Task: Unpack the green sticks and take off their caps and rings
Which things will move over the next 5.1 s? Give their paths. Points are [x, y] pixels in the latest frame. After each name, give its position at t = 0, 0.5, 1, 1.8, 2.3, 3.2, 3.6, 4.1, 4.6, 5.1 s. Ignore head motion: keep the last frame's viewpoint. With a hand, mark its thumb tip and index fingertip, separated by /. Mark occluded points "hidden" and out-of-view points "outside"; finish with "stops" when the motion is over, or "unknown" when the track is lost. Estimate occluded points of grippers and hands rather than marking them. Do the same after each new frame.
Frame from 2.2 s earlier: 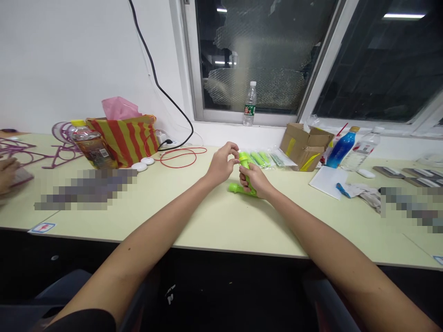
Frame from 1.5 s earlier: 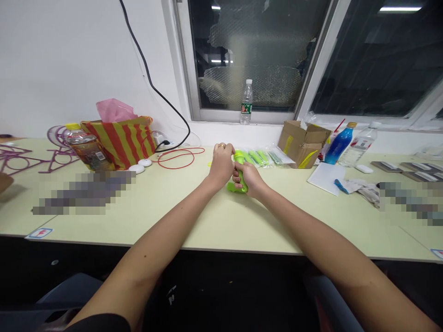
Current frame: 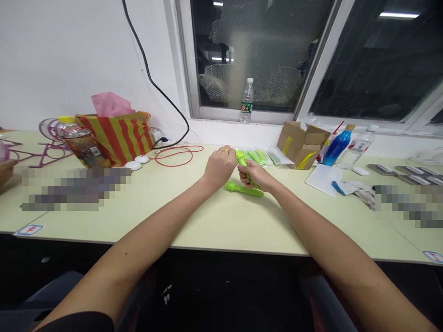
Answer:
green plastic stick: [248, 172] [252, 174] [253, 175] [252, 175] [251, 173] [265, 165] [253, 165] stops
small yellow ring: hidden hidden hidden hidden hidden [235, 160] [237, 171] [238, 168] stops
left hand: [232, 156]/[233, 158] [232, 160]/[238, 162] [238, 162]/[241, 164] [232, 161]/[232, 163] [229, 157]/[227, 159] [231, 156]/[229, 161] [238, 165]/[236, 169] [241, 171]/[238, 168] [238, 169]/[236, 169] [239, 173]/[239, 173]
right hand: [236, 167]/[245, 168] [237, 168]/[246, 170] [242, 170]/[248, 173] [239, 170]/[247, 174] [238, 172]/[248, 173] [259, 169]/[264, 168] [239, 172]/[244, 171] [239, 166]/[246, 166] [240, 168]/[244, 166] [243, 169]/[244, 166]

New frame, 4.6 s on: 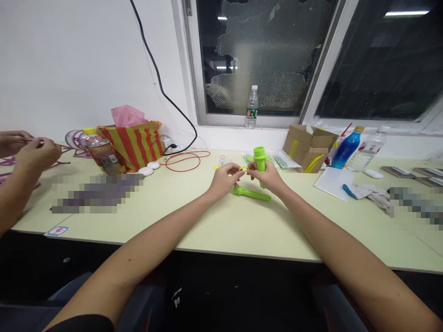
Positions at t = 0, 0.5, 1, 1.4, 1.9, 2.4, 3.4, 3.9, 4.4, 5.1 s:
green plastic stick: [261, 167] [262, 167] [266, 168] [263, 168] [263, 169] [263, 169] [252, 189] [251, 190] [253, 186] [252, 186]
small yellow ring: [244, 170] [246, 172] [208, 156] [214, 170] stops
left hand: [245, 173]/[243, 173] [246, 177]/[246, 177] [209, 161]/[209, 158] [211, 171]/[212, 170] [213, 173]/[215, 173] [212, 173]/[215, 173] [247, 199]/[249, 181] [244, 199]/[249, 188] [250, 196]/[249, 182] [250, 196]/[250, 182]
right hand: [247, 172]/[251, 170] [250, 173]/[250, 170] [260, 175]/[259, 171] [260, 178]/[258, 174] [260, 178]/[258, 174] [260, 178]/[258, 175] [248, 186]/[248, 189] [261, 176]/[257, 179] [263, 176]/[260, 178] [261, 172]/[259, 172]

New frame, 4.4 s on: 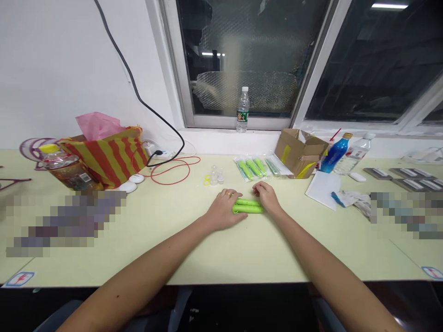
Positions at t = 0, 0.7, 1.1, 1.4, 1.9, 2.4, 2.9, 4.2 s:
green plastic stick: [248, 203] [247, 203] [247, 213] [248, 215] [247, 215] [246, 212] stops
green plastic stick: [247, 209] [246, 209] [245, 220] [246, 222] [245, 223] [243, 220] stops
green stick with clear cap: [245, 169] [245, 169] [248, 178] [248, 180] [247, 179] [248, 181] [250, 183] [259, 203]
clear plastic wrapper: [244, 170] [244, 170] [246, 179] [246, 181] [245, 180] [246, 181] [248, 182] [261, 205]
left hand: [245, 214]/[243, 197] [246, 214]/[245, 196] [243, 223]/[244, 210] [245, 228]/[247, 210] [243, 218]/[244, 206] [239, 205]/[241, 203] [233, 194]/[236, 198] [228, 196]/[231, 188]
right hand: [258, 188]/[254, 189] [254, 181]/[252, 182] [260, 183]/[260, 188] [258, 182]/[258, 183] [253, 190]/[253, 177] [245, 190]/[253, 182] [252, 189]/[255, 181] [260, 207]/[246, 201]

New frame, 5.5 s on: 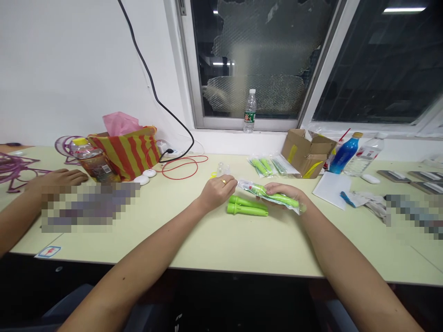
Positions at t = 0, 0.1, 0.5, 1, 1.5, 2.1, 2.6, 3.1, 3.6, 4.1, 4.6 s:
green stick with clear cap: [270, 196] [271, 195] [265, 196] [262, 198] [262, 197] [263, 196] [263, 196] [264, 199] [264, 197] [222, 175] [208, 194]
clear plastic wrapper: [270, 197] [270, 197] [263, 198] [261, 199] [260, 197] [261, 197] [262, 197] [264, 202] [264, 200] [262, 195] [262, 179]
left hand: [233, 186]/[236, 186] [232, 184]/[234, 184] [227, 181]/[228, 180] [226, 178]/[227, 179] [224, 175]/[220, 171] [223, 176]/[220, 171] [226, 180]/[233, 179] [233, 188]/[238, 185] [234, 190]/[237, 186] [201, 159]/[204, 160] [208, 160]/[212, 164]
right hand: [266, 194]/[259, 200] [266, 195]/[258, 200] [261, 197]/[253, 195] [260, 200]/[252, 199] [260, 199]/[251, 195] [261, 199]/[251, 195] [262, 198]/[252, 193] [264, 202]/[253, 200] [265, 202]/[255, 200] [268, 200]/[256, 196] [262, 184]/[255, 176]

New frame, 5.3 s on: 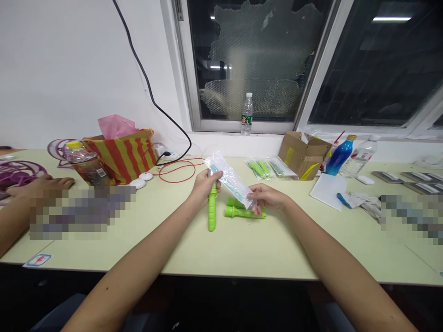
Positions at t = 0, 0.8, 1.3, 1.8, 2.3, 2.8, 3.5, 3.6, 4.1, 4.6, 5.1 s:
green stick with clear cap: [212, 203] [213, 201] [214, 201] [215, 203] [215, 204] [216, 203] [226, 204] [226, 204] [249, 187] [247, 193] [252, 188]
clear plastic wrapper: [230, 180] [230, 177] [229, 177] [278, 152] [279, 164] [276, 167] stops
left hand: [224, 173]/[218, 176] [222, 170]/[216, 172] [221, 170]/[215, 174] [221, 172]/[218, 174] [221, 173]/[218, 173] [219, 172]/[217, 174] [228, 173]/[223, 176] [227, 172]/[221, 176] [249, 157]/[242, 160] [253, 157]/[247, 158] [259, 158]/[253, 158]
right hand: [249, 197]/[245, 200] [253, 191]/[252, 198] [253, 195]/[251, 195] [281, 168]/[281, 167] [291, 165]/[288, 164] unknown

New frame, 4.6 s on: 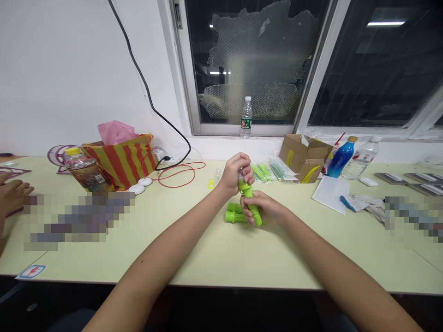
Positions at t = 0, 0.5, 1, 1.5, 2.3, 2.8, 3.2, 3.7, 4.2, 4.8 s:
green stick with clear cap: [248, 198] [254, 193] [255, 194] [258, 197] [261, 200] [261, 197] [260, 191] [266, 186] [265, 189] [261, 193]
left hand: [254, 161]/[247, 162] [260, 162]/[254, 162] [260, 159]/[253, 160] [266, 162]/[262, 161] [268, 166]/[264, 164] [268, 164]/[265, 163] [265, 161]/[258, 164] [263, 176]/[266, 155] [250, 178]/[266, 168] [254, 175]/[246, 177]
right hand: [243, 201]/[245, 206] [244, 202]/[254, 205] [247, 200]/[248, 204] [250, 204]/[253, 207] [256, 203]/[246, 210] [252, 198]/[249, 205] [251, 192]/[256, 197] [258, 188]/[261, 192] [257, 189]/[261, 194] [256, 196]/[258, 198]

